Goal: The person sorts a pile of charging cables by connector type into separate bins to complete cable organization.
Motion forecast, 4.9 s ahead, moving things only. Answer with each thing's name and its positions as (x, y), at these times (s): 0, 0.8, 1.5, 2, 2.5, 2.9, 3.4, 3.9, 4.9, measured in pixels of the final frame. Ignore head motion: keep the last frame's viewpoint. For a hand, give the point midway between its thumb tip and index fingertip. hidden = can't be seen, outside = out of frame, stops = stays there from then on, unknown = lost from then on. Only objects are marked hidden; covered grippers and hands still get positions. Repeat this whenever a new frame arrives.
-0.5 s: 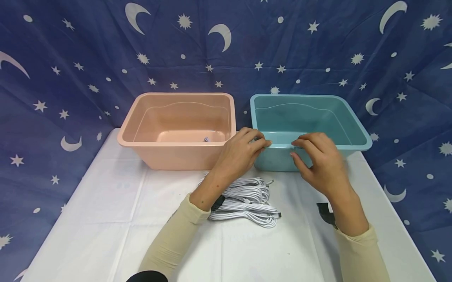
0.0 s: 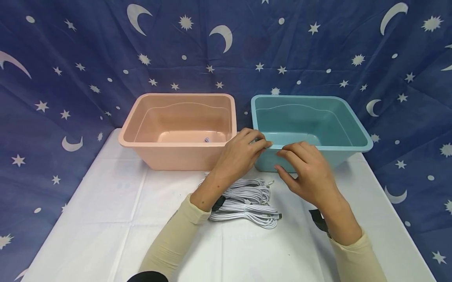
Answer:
coiled white charging cable: (246, 208) (246, 208) (246, 208) (246, 208) (238, 208) (240, 208) (242, 207) (244, 207) (262, 203)
right hand: (276, 161) (254, 184) (245, 205) (244, 213) (244, 214) (242, 211) (243, 208) (248, 209) (266, 200)

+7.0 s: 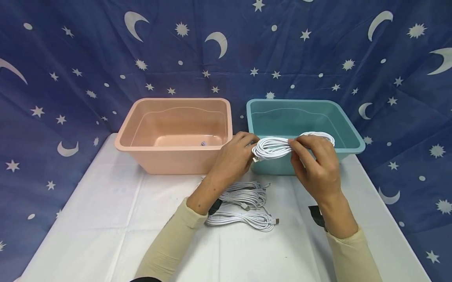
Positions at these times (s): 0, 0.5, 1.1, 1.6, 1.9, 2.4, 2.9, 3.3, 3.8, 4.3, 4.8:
right hand: (292, 144) (296, 138) (298, 137) (297, 139) (298, 140) (297, 144) (291, 149) (282, 155) (269, 167) (258, 179) (246, 197)

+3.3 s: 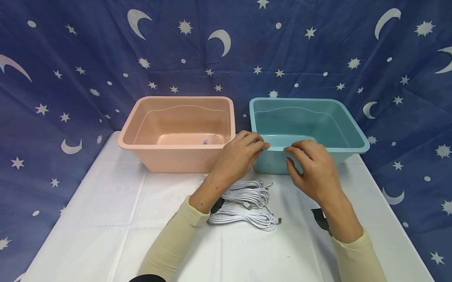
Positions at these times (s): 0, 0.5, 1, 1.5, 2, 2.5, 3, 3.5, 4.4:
right hand: (286, 155) (273, 166) (261, 179) (248, 196) (245, 211) (242, 215) stops

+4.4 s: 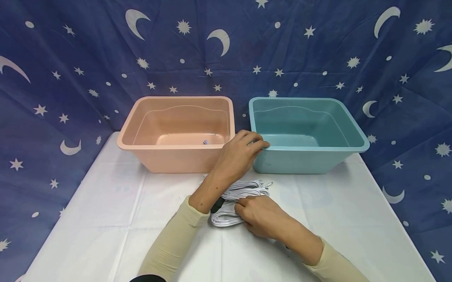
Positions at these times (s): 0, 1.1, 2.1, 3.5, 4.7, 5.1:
coiled white charging cable: (242, 216) (255, 206) (273, 187) (297, 146) (303, 140) (304, 140)
right hand: (244, 217) (259, 208) (270, 184) (298, 143) (304, 137) (303, 137)

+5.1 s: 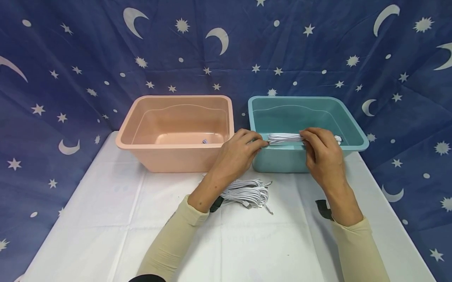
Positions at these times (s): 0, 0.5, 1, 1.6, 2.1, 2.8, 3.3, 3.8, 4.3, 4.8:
right hand: (303, 136) (302, 139) (289, 146) (269, 159) (256, 170) (235, 188) (230, 193) (230, 196) (235, 196) (240, 194)

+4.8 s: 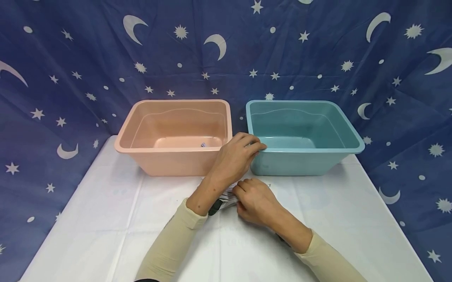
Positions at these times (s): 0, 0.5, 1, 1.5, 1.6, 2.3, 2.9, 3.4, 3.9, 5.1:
coiled white charging cable: (235, 193) (245, 190) (256, 186) (268, 182) (271, 180) (288, 172) (297, 152) (304, 140) (302, 138) hidden
right hand: (238, 197) (250, 191) (260, 185) (271, 180) (274, 180) (294, 172) (301, 151) (308, 138) (304, 137) (294, 148)

